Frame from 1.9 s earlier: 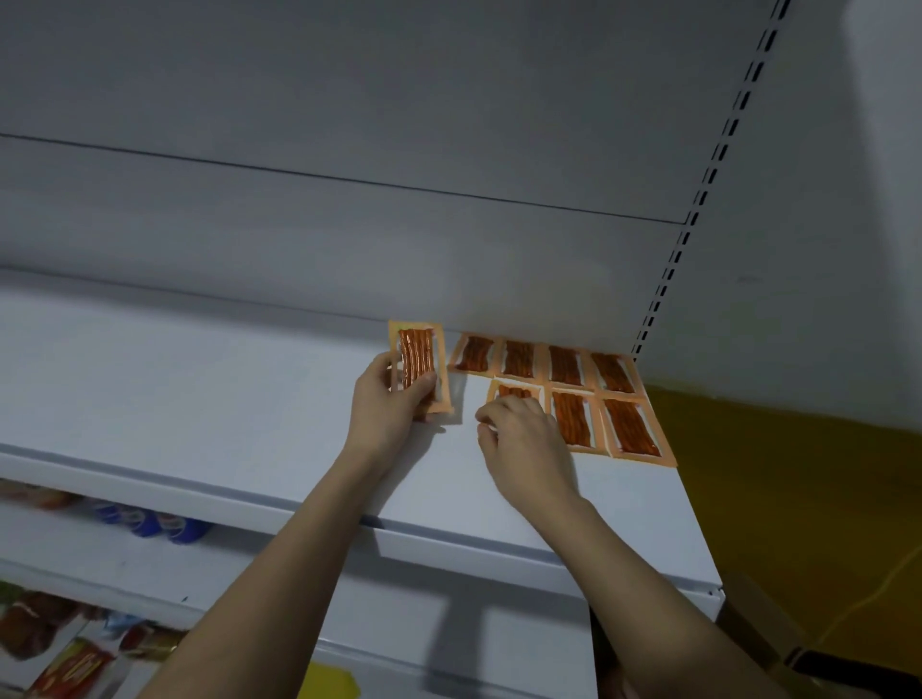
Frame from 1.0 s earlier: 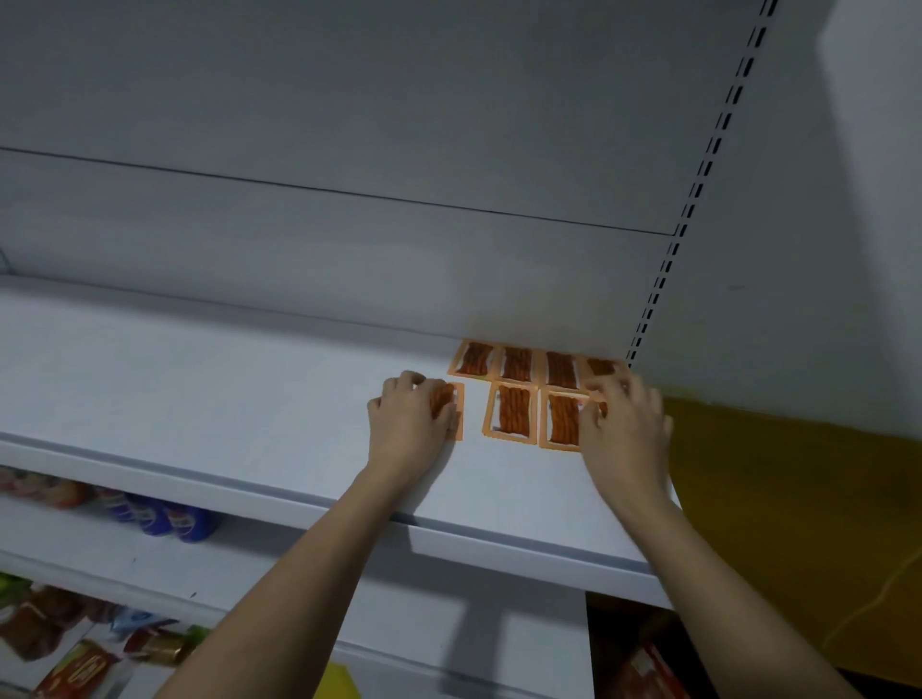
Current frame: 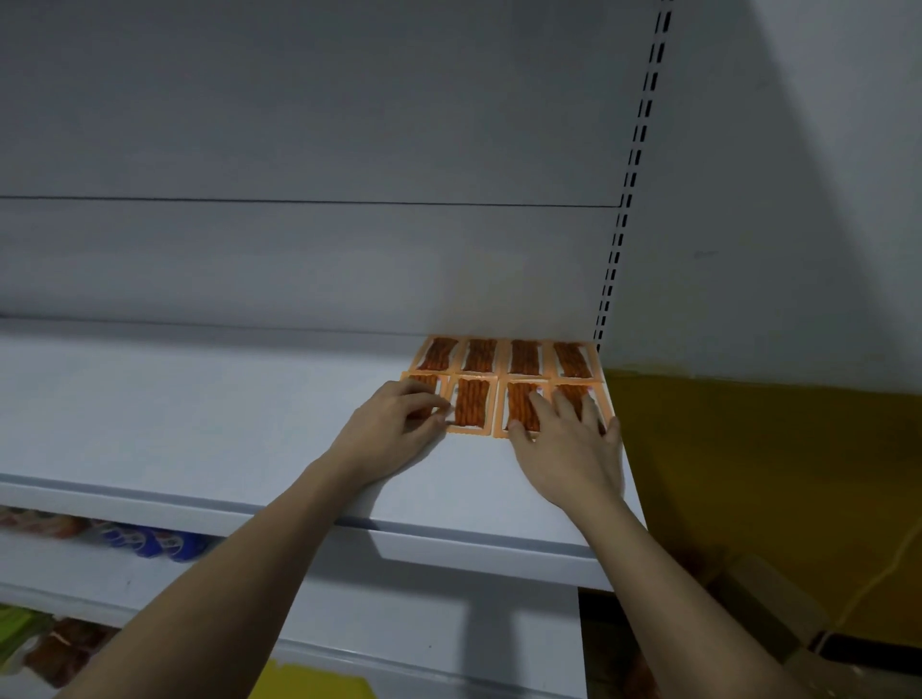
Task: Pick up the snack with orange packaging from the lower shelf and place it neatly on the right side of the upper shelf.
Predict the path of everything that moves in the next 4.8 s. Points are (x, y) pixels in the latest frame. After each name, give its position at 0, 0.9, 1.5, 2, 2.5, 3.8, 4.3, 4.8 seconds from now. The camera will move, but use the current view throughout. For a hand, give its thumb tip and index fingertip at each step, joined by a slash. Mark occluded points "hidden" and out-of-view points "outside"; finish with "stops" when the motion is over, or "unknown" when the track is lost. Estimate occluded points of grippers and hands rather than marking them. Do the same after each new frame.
orange snack packet: (422, 395) (299, 423) hidden hidden hidden hidden hidden hidden
left hand: (442, 409)/(448, 402) (16, 443)/(39, 432) outside outside outside outside outside outside
right hand: (517, 415)/(534, 386) (60, 415)/(111, 394) outside outside outside outside outside outside

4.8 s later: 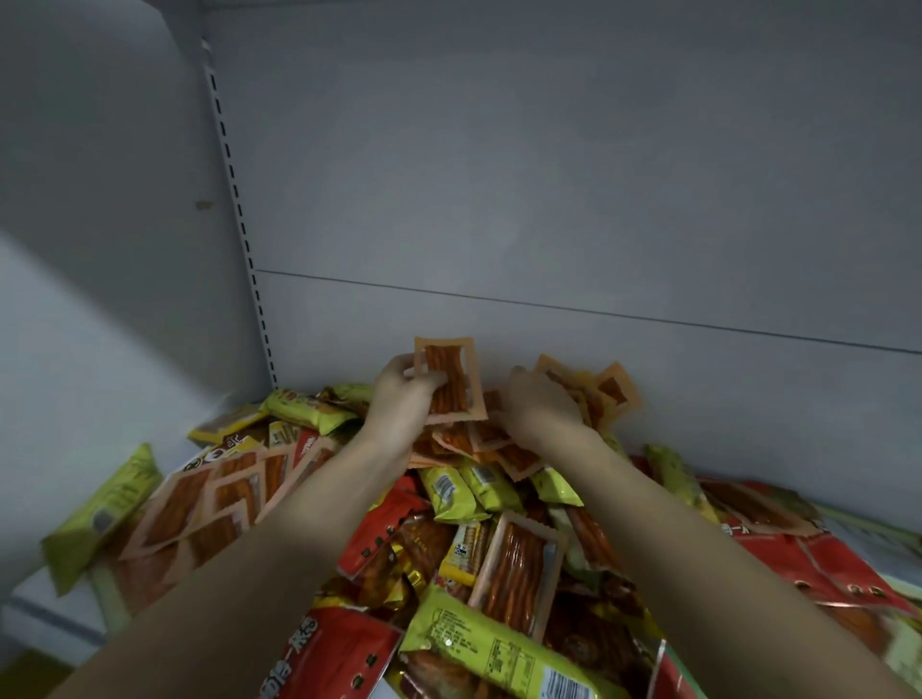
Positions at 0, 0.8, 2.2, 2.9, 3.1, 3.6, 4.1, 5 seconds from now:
orange snack packet: (448, 379) (461, 323) (412, 358) (434, 375) (440, 370) (827, 540) outside hidden
orange snack packet: (498, 415) (494, 367) (432, 412) (448, 442) (457, 401) (866, 569) hidden hidden
orange snack packet: hidden hidden (494, 362) (478, 407) (484, 412) (911, 608) hidden hidden
orange snack packet: (517, 576) (517, 576) (517, 576) (517, 571) (522, 498) outside hidden hidden
left hand: (440, 376)/(438, 360) (479, 331)/(488, 337) (443, 360)/(459, 363) (478, 424)/(481, 386) (492, 428)/(477, 358) outside unknown
right hand: (488, 409)/(511, 393) (511, 339)/(506, 340) (510, 363)/(506, 362) (523, 517)/(525, 518) (555, 443)/(554, 458) outside unknown

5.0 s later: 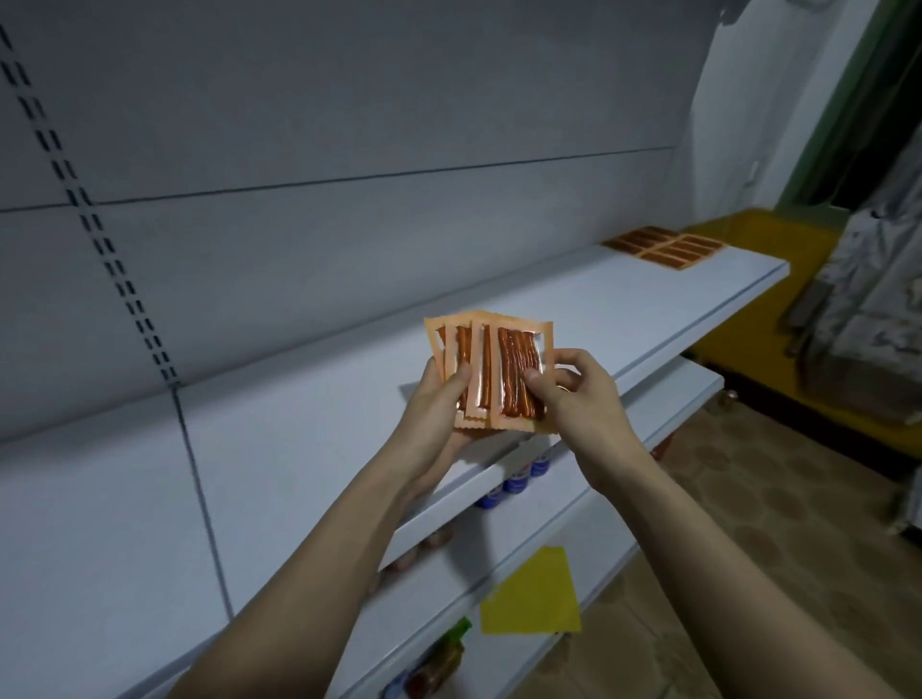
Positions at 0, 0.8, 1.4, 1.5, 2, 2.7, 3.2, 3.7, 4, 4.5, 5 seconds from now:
orange snack packet: (441, 350) (701, 278) (694, 235) (703, 227) (727, 225) (726, 226) (699, 235) (697, 241) (719, 230) (739, 245) (725, 264)
orange snack packet: (461, 360) (710, 290) (701, 246) (709, 237) (731, 235) (729, 234) (706, 245) (703, 246) (727, 243) (744, 247) (748, 266)
orange snack packet: (483, 368) (772, 279) (752, 231) (762, 222) (809, 213) (804, 216) (808, 232) (804, 235) (831, 230) stops
orange snack packet: (520, 373) (780, 291) (746, 248) (749, 240) (774, 248) hidden hidden (800, 236) stops
left hand: (468, 362)/(472, 340) (742, 291)/(718, 278) (727, 251)/(706, 236) (733, 245)/(713, 230) (747, 240)/(726, 228) (747, 244)/(720, 235) (711, 248)/(698, 239) (709, 249)/(696, 240) (737, 241)/(717, 236) (737, 246)/(743, 247) (725, 263)/(725, 262)
right hand: (532, 363)/(537, 353) (776, 290)/(769, 288) (741, 248)/(737, 244) (743, 241)/(737, 237) (757, 246)/(752, 227) (766, 228)/(759, 218) (752, 251)/(738, 222) (756, 264)/(737, 265) (759, 241)/(746, 231) (748, 237)/(747, 219) (749, 252)/(732, 242)

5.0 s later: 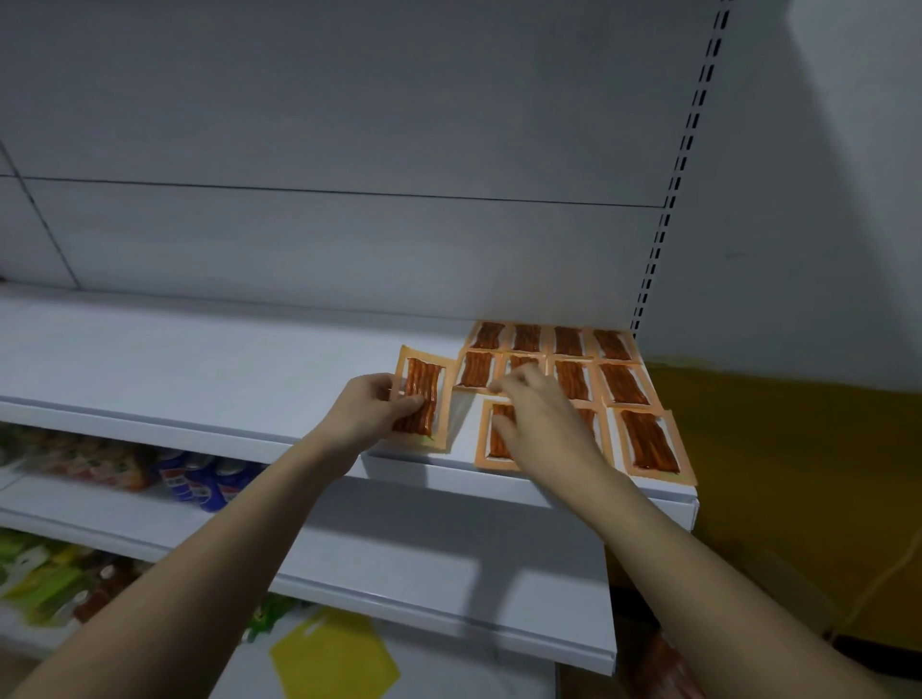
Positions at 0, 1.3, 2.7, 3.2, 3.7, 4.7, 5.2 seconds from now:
orange snack packet: (421, 398) (465, 415) hidden hidden hidden hidden hidden
left hand: (420, 396)/(424, 395) (491, 436)/(498, 410) outside outside outside outside outside
right hand: (498, 407)/(489, 376) (570, 443)/(578, 414) outside outside outside outside outside

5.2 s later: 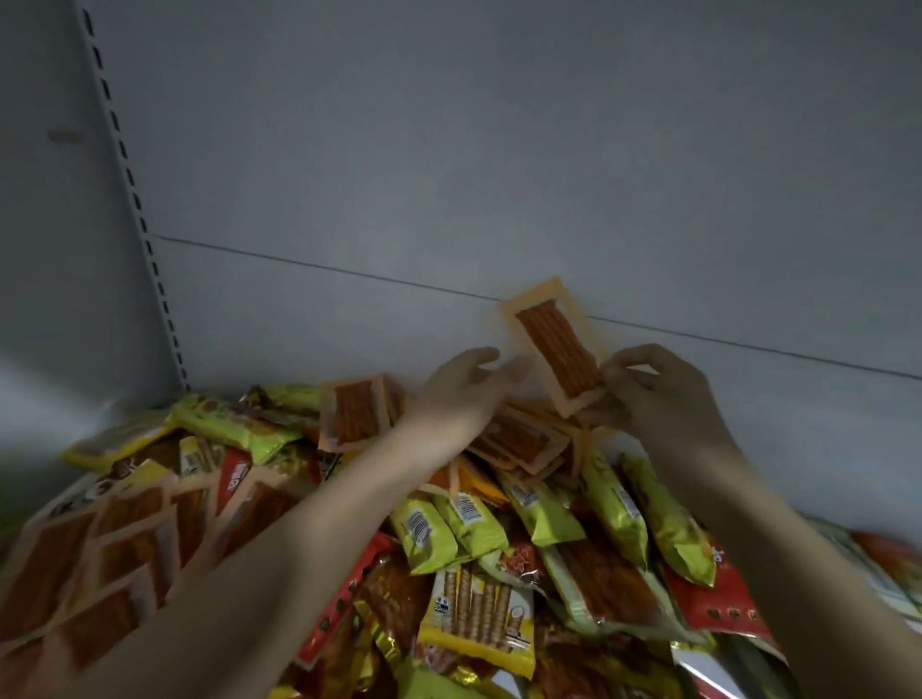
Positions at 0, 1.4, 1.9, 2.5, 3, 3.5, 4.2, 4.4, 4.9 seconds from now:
orange snack packet: (558, 347) (480, 370) (482, 355) (402, 370) (429, 386) (617, 509) outside outside outside
orange snack packet: hidden (524, 396) (504, 389) (420, 388) (448, 395) (639, 520) outside outside outside
orange snack packet: hidden (608, 417) (569, 397) (468, 412) (494, 428) (698, 566) outside outside outside
orange snack packet: hidden hidden hidden (581, 424) (588, 402) (741, 549) outside outside outside
left hand: (526, 355)/(511, 354) (523, 399)/(509, 352) (525, 365)/(514, 331) (463, 409)/(440, 355) (496, 420)/(470, 369) (714, 551)/(682, 479) outside outside outside
right hand: (608, 367)/(603, 374) (613, 411)/(634, 444) (579, 336)/(574, 348) (614, 388)/(599, 395) (645, 431)/(643, 416) (806, 582)/(795, 573) outside outside outside

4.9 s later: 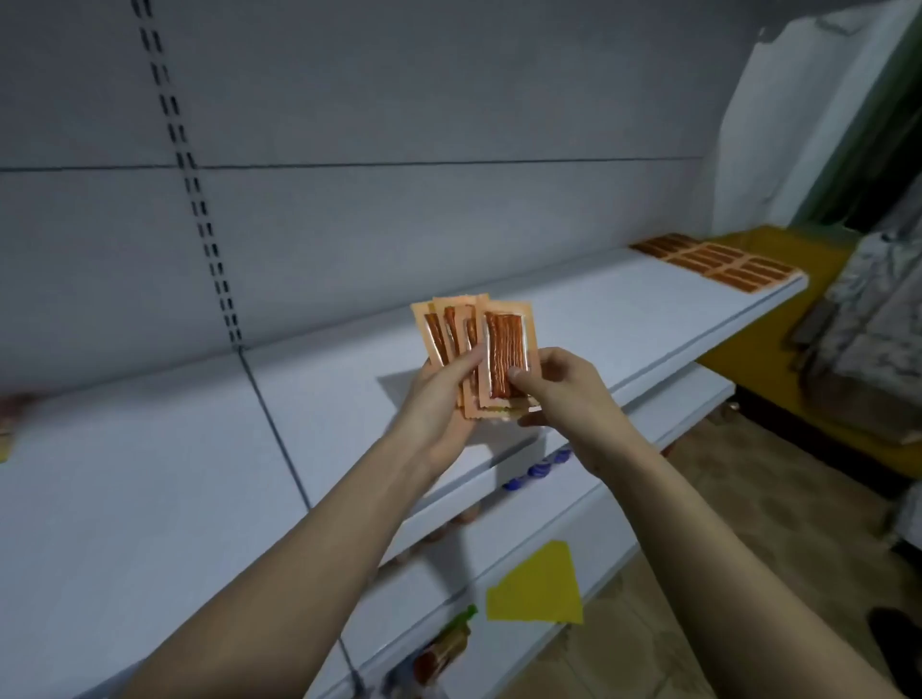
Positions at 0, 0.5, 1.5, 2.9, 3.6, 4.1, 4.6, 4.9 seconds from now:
orange snack packet: (432, 336) (613, 296) (637, 243) (646, 229) (654, 230) (665, 235) (662, 237) (674, 236)
orange snack packet: (451, 334) (642, 292) (665, 232) (687, 220) (696, 217) (697, 210) (688, 235) (722, 221)
orange snack packet: (471, 346) (646, 303) (670, 239) (683, 222) (697, 233) stops
orange snack packet: (506, 355) (675, 305) (706, 235) (684, 235) stops
left hand: (482, 353)/(493, 340) (657, 308)/(656, 300) (663, 241)/(658, 238) (658, 236)/(654, 229) (666, 232)/(664, 231) (670, 240)/(674, 236) (675, 242)/(659, 242) (684, 242)/(675, 240)
right hand: (514, 364)/(512, 364) (678, 312)/(674, 314) (710, 242)/(704, 245) (677, 223)/(672, 209) (675, 219)/(672, 217) (683, 216)/(682, 204) (686, 236)/(681, 228) (680, 223)/(674, 219)

